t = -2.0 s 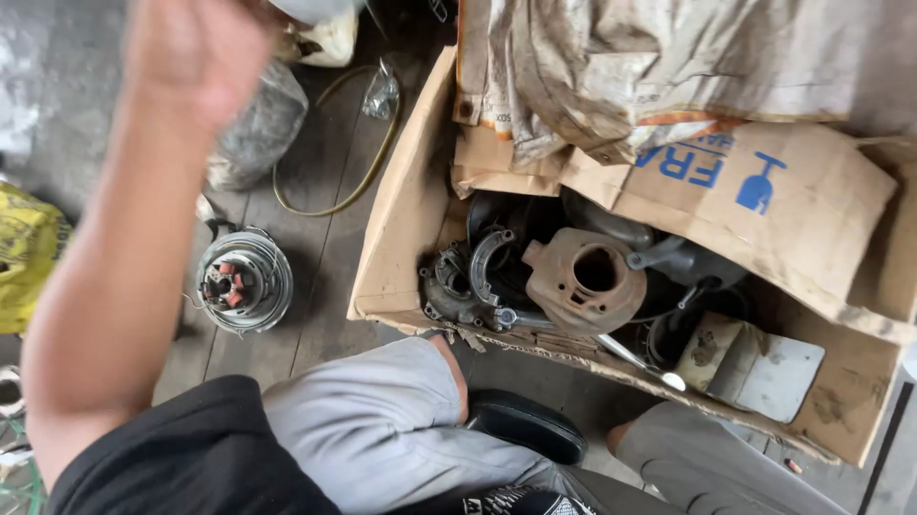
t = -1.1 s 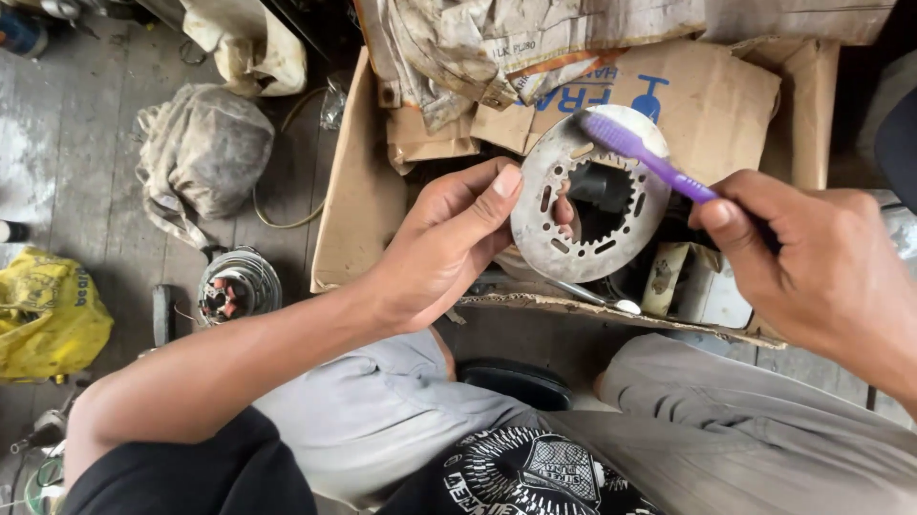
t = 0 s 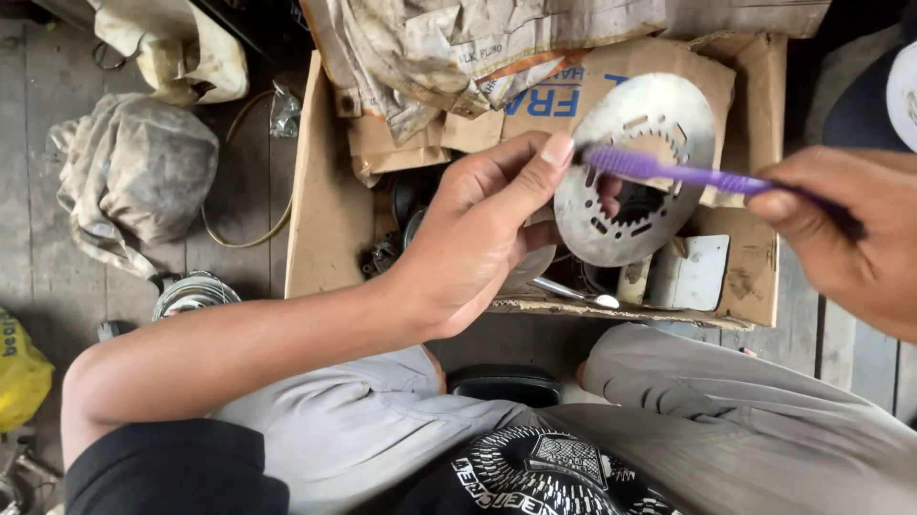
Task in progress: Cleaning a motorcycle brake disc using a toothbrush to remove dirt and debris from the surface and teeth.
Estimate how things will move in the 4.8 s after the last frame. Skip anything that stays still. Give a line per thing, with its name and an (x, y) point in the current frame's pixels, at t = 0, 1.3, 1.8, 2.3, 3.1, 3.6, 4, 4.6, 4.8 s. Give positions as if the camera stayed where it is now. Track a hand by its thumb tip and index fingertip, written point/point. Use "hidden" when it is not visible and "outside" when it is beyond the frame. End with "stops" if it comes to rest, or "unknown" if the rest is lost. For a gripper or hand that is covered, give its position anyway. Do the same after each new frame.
silver toothed metal disc: (635, 170) (567, 198) (568, 206) (567, 258) (569, 287) (569, 298) (564, 272) (589, 305) (598, 303)
purple toothbrush: (702, 177) (661, 289) (720, 225) (705, 241) (678, 253) (686, 256) (690, 252) (665, 251) (657, 262)
left hand: (556, 153)/(600, 169) (516, 302)/(548, 217) (520, 285)/(550, 221) (511, 301)/(548, 255) (512, 330)/(558, 279) (506, 344)/(562, 306) (505, 322)/(556, 276) (532, 341)/(578, 322) (539, 345)/(585, 308)
right hand: (747, 203)/(750, 198) (700, 308)/(703, 304) (748, 238)/(756, 246) (731, 258)/(737, 266) (714, 267)/(714, 271) (717, 277)/(726, 287) (722, 265)/(734, 273) (707, 264)/(727, 284) (699, 266)/(705, 274)

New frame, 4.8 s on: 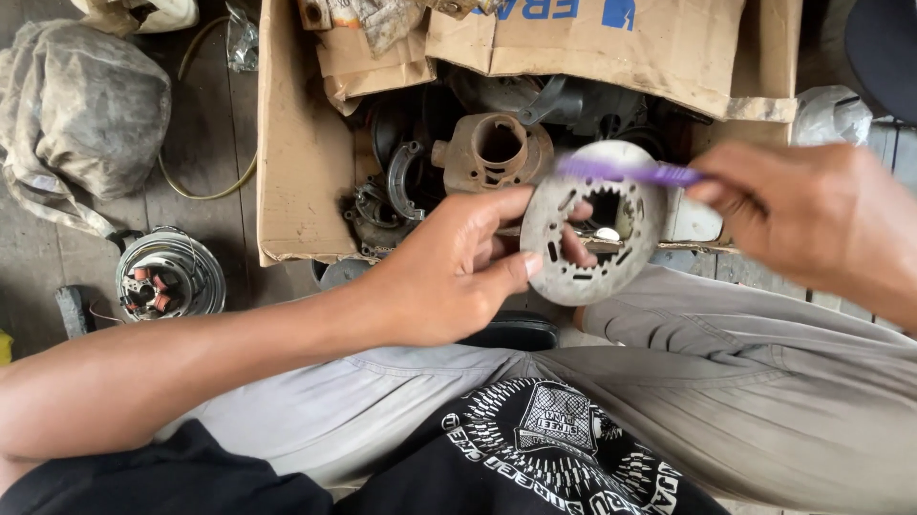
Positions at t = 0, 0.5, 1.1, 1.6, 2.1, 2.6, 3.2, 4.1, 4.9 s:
silver toothed metal disc: (593, 223) (595, 192) (596, 203) (582, 194) (547, 109) (550, 107) (557, 142) (542, 120) (562, 218)
purple toothbrush: (653, 175) (633, 213) (661, 166) (638, 205) (642, 209) (695, 150) (677, 191) (667, 190) (711, 203)
left hand: (530, 278)/(578, 231) (524, 256)/(580, 188) (532, 264)/(587, 199) (526, 181)/(574, 179) (468, 131)/(522, 107) (472, 133)/(525, 110) (481, 139)/(531, 135) (473, 132)/(523, 122) (511, 181)/(557, 204)
right hand: (701, 172)/(707, 182) (692, 196)/(697, 211) (701, 165)/(713, 172) (693, 199)/(702, 196) (694, 204)/(699, 210) (722, 155)/(749, 179) (736, 184)/(741, 201) (720, 189)/(720, 197) (748, 208)/(748, 213)

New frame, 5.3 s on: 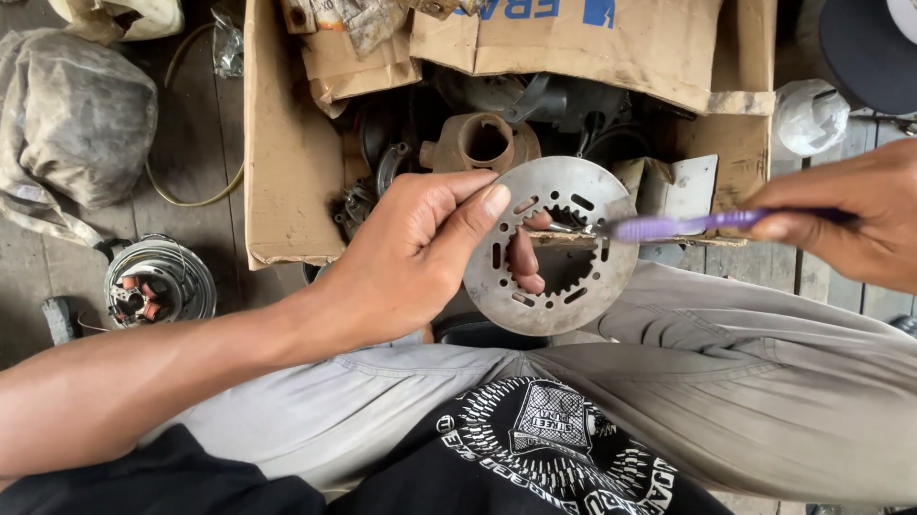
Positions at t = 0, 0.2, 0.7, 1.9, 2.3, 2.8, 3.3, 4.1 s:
silver toothed metal disc: (550, 246) (550, 253) (550, 289) (558, 290) (558, 265) (603, 243) (612, 194) (656, 26)
purple toothbrush: (714, 222) (710, 234) (660, 214) (634, 223) (632, 218) (698, 199) (654, 357) (890, 75)
left hand: (508, 200)/(542, 243) (511, 206)/(534, 250) (521, 239)/(546, 277) (527, 222)/(559, 265) (518, 200)/(546, 255) (559, 220)/(559, 261) (464, 92)/(548, 99) outside
right hand: (757, 224)/(739, 225) (751, 230)/(739, 229) (711, 218)/(707, 206) (693, 219)/(685, 218) (691, 220)/(690, 230) (661, 267)/(682, 217) (680, 232)/(685, 239) outside/(843, 120)

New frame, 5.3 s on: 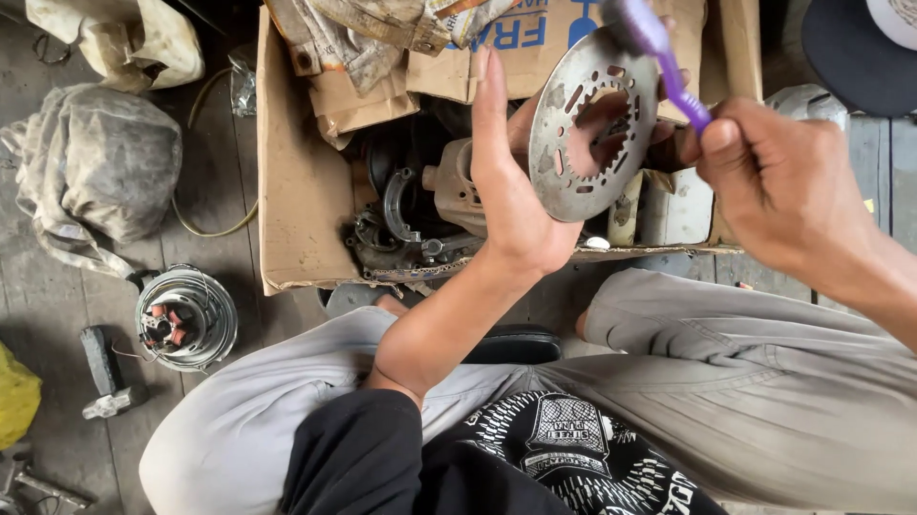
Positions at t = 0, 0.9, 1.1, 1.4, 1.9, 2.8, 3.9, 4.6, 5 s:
silver toothed metal disc: (593, 124) (550, 111) (521, 106) (465, 124) (477, 125) (494, 135) (524, 134) (532, 125) (579, 149)
purple toothbrush: (673, 83) (613, 201) (634, 162) (609, 181) (575, 231) (648, 139) (687, 116) (684, 123) (678, 102)
left hand: (482, 63)/(628, 56) (420, 75)/(561, 21) (393, 105)/(504, 16) (363, 178)/(405, 33) (362, 187)/(411, 33) (369, 146)/(458, 20) (372, 130)/(482, 66) (423, 97)/(496, 38) (490, 133)/(558, 95)
right hand: (703, 130)/(699, 165) (668, 204)/(667, 212) (681, 196)/(676, 221) (659, 207)/(657, 230) (644, 240)/(642, 245) (704, 156)/(705, 179) (722, 149)/(723, 175) (722, 141)/(733, 171) (710, 131)/(717, 166)

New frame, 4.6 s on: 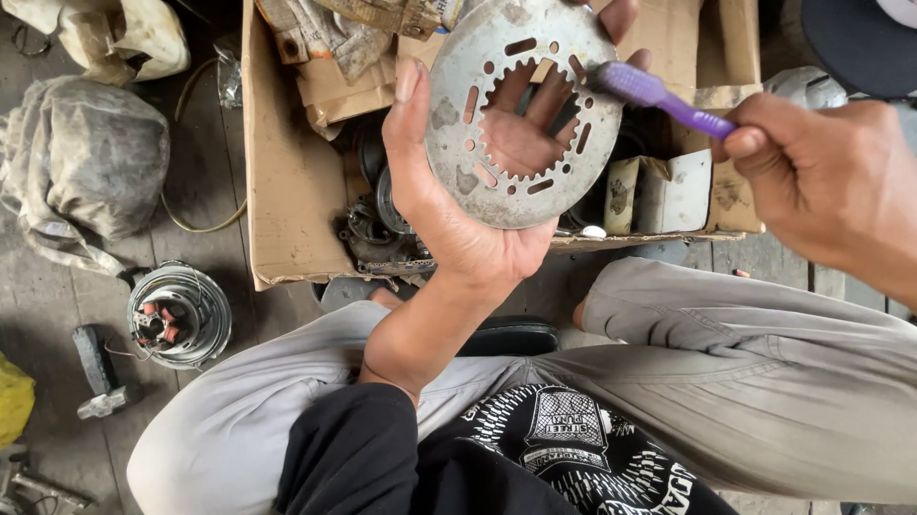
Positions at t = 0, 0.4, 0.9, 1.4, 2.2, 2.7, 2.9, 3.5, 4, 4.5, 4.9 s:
silver toothed metal disc: (524, 113) (574, 138) (535, 129) (555, 140) (540, 126) (542, 125) (537, 128) (525, 128) (530, 134) (545, 132) (561, 127)
purple toothbrush: (682, 110) (676, 88) (657, 117) (660, 125) (665, 144) (695, 145) (642, 218) (643, 197) (621, 241) (627, 210) (625, 189)
left hand: (411, 85)/(486, 22) (482, 122)/(552, 82) (442, 101)/(548, 5) (468, 127)/(561, 15) (440, 82)/(567, 8) (442, 82)/(585, 13) (424, 102)/(535, 3) (414, 111)/(507, 11) (418, 106)/(526, 5) (465, 89)/(563, 13) (471, 90)/(581, 6)
right hand: (721, 129)/(732, 159) (709, 118)/(716, 154) (700, 147)/(704, 178) (701, 155)/(702, 186) (702, 167)/(696, 189) (726, 163)/(713, 192) (673, 228)/(688, 248) (672, 211)/(682, 222) (650, 243)/(667, 246) (662, 218)/(670, 226) (657, 194)/(671, 202)

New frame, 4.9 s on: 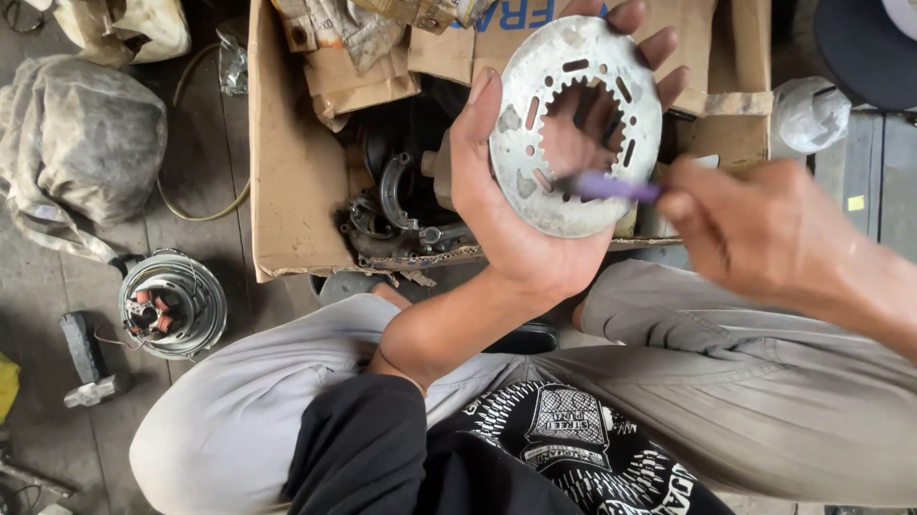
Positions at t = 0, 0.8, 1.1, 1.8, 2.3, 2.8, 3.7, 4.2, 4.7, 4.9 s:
silver toothed metal disc: (576, 127) (647, 165) (643, 163) (628, 144) (588, 131) (569, 137) (563, 146) (537, 140) (529, 123) (541, 131)
purple toothbrush: (635, 192) (682, 143) (693, 134) (661, 184) (640, 208) (632, 220) (640, 213) (637, 193) (619, 218) (663, 172)
left hand: (489, 87)/(598, 5) (624, 76)/(716, 71) (611, 73)/(713, 78) (561, 60)/(696, 41) (496, 84)/(620, 6) (471, 124)/(578, 13) (455, 142)/(569, 15) (436, 150)/(521, 16) (427, 109)/outside (436, 96)/(533, 1)
right hand: (667, 198)/(680, 206) (721, 137)/(730, 156) (714, 149)/(726, 165) (693, 190)/(701, 207) (672, 227)/(683, 235) (661, 232)/(673, 240) (667, 221)/(681, 234) (663, 205)/(683, 221) (647, 223)/(665, 231) (691, 185)/(708, 206)

